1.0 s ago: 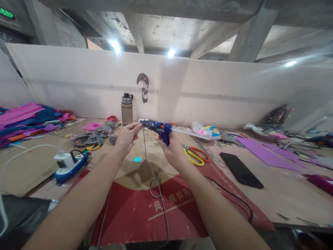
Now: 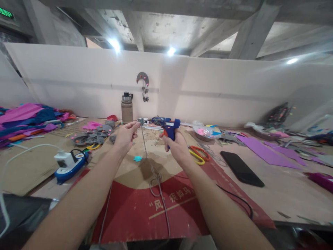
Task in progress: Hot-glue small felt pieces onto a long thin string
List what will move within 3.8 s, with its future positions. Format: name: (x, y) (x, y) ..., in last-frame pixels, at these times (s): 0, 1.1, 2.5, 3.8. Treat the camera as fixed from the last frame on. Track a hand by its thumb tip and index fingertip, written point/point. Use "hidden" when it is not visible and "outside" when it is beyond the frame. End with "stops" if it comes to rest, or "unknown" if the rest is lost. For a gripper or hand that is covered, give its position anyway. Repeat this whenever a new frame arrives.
blue hot glue gun: (168, 125) hidden hidden (180, 147)
small gray felt piece: (141, 122) (157, 130) (159, 137) (155, 136)
long thin gray string: (156, 183) (163, 187) stops
left hand: (141, 124)/(141, 124) (157, 132)/(156, 131) (158, 136)/(159, 135) (156, 135)/(154, 136)
right hand: (165, 136)/(165, 131) (162, 134)/(162, 134) (162, 136)/(162, 139) (157, 141)/(155, 142)

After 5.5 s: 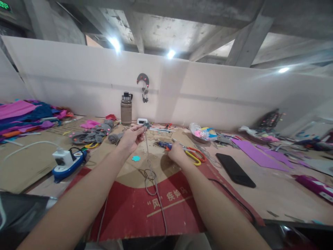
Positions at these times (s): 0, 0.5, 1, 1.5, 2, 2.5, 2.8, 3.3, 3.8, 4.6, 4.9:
blue hot glue gun: (166, 146) (172, 125) (166, 127) (160, 130) (161, 130) (166, 133) (165, 145) hidden hidden hidden hidden
small gray felt piece: (147, 126) (143, 124) (142, 125) (143, 126) (144, 125) (142, 123) (146, 126) (154, 132) (157, 133) stops
long thin gray string: (151, 182) (148, 183) (148, 183) (148, 182) (148, 182) (147, 181) (148, 181) (155, 185) (161, 186) (165, 185) (165, 184)
left hand: (147, 128)/(145, 128) (143, 127)/(141, 128) (143, 126)/(141, 127) (146, 127)/(144, 128) (145, 127)/(144, 128) (144, 126)/(140, 126) (148, 129)/(145, 129) (155, 134)/(151, 133) (158, 135)/(157, 135) (159, 136)/(157, 137) (160, 137)/(159, 137)
right hand: (169, 151)/(172, 146) (167, 137)/(167, 131) unknown

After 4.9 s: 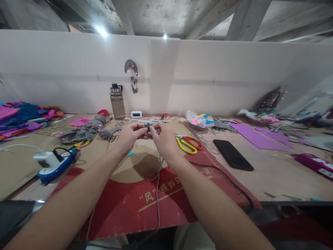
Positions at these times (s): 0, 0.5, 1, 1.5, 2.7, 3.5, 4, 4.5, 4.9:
small gray felt piece: (148, 126) (147, 128) (147, 128) (145, 128) (131, 121) (133, 121) (134, 121) stops
long thin gray string: (157, 178) (158, 177) (157, 177) (157, 177) (144, 170) stops
scissors with yellow and red handles: (185, 142) (185, 142) (185, 142) (185, 142) (177, 140) (194, 125) (160, 135) stops
left hand: (149, 129)/(148, 130) (147, 129)/(147, 130) (145, 126)/(149, 128) (146, 128)/(144, 130) (133, 123)/(131, 122) (134, 121)/(132, 125) stops
right hand: (152, 127)/(152, 130) (151, 128)/(152, 129) (152, 126)/(152, 132) (149, 128)/(149, 133) (183, 141)/(184, 140) (195, 132)/(200, 124) (163, 139)/(162, 130) (166, 139)/(162, 129) (166, 139)/(161, 129)

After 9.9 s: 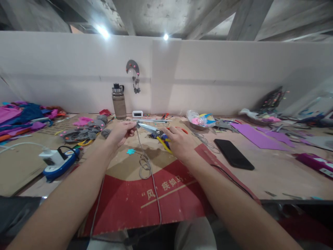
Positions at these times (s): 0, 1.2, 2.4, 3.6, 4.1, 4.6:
blue hot glue gun: (156, 137) (161, 137) (159, 121) (158, 123) stops
small gray felt piece: (137, 124) (134, 117) (137, 119) stops
scissors with yellow and red handles: (161, 135) (163, 159) stops
left hand: (138, 124)/(136, 127) (134, 120)/(132, 120) stops
right hand: (171, 137)/(162, 130) (164, 141)/(167, 142) (160, 132)/(157, 129) stops

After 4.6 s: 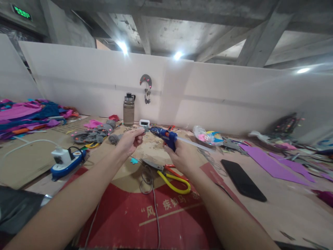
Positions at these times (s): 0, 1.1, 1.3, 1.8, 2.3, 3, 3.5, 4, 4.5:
blue hot glue gun: (166, 135) (166, 135) (166, 136) (166, 136) (174, 132) (167, 146) hidden hidden hidden
small gray felt piece: (146, 129) (147, 129) (147, 129) (147, 130) (146, 129) (157, 137) (160, 144) (161, 145) (158, 144)
left hand: (145, 130)/(143, 131) (146, 130)/(144, 131) (146, 130)/(145, 132) (147, 130)/(145, 132) (145, 130)/(143, 131) (155, 136)/(153, 140) (161, 142)/(158, 148) (161, 145)/(157, 148) (158, 142)/(155, 143)
right hand: (166, 145)/(165, 142) (167, 145)/(165, 141) (166, 145)/(165, 142) (167, 146)/(165, 142) (171, 143)/(170, 142) (170, 140)/(167, 139) (164, 144)/(161, 144) (167, 144)/(165, 144) (173, 143)/(167, 143)

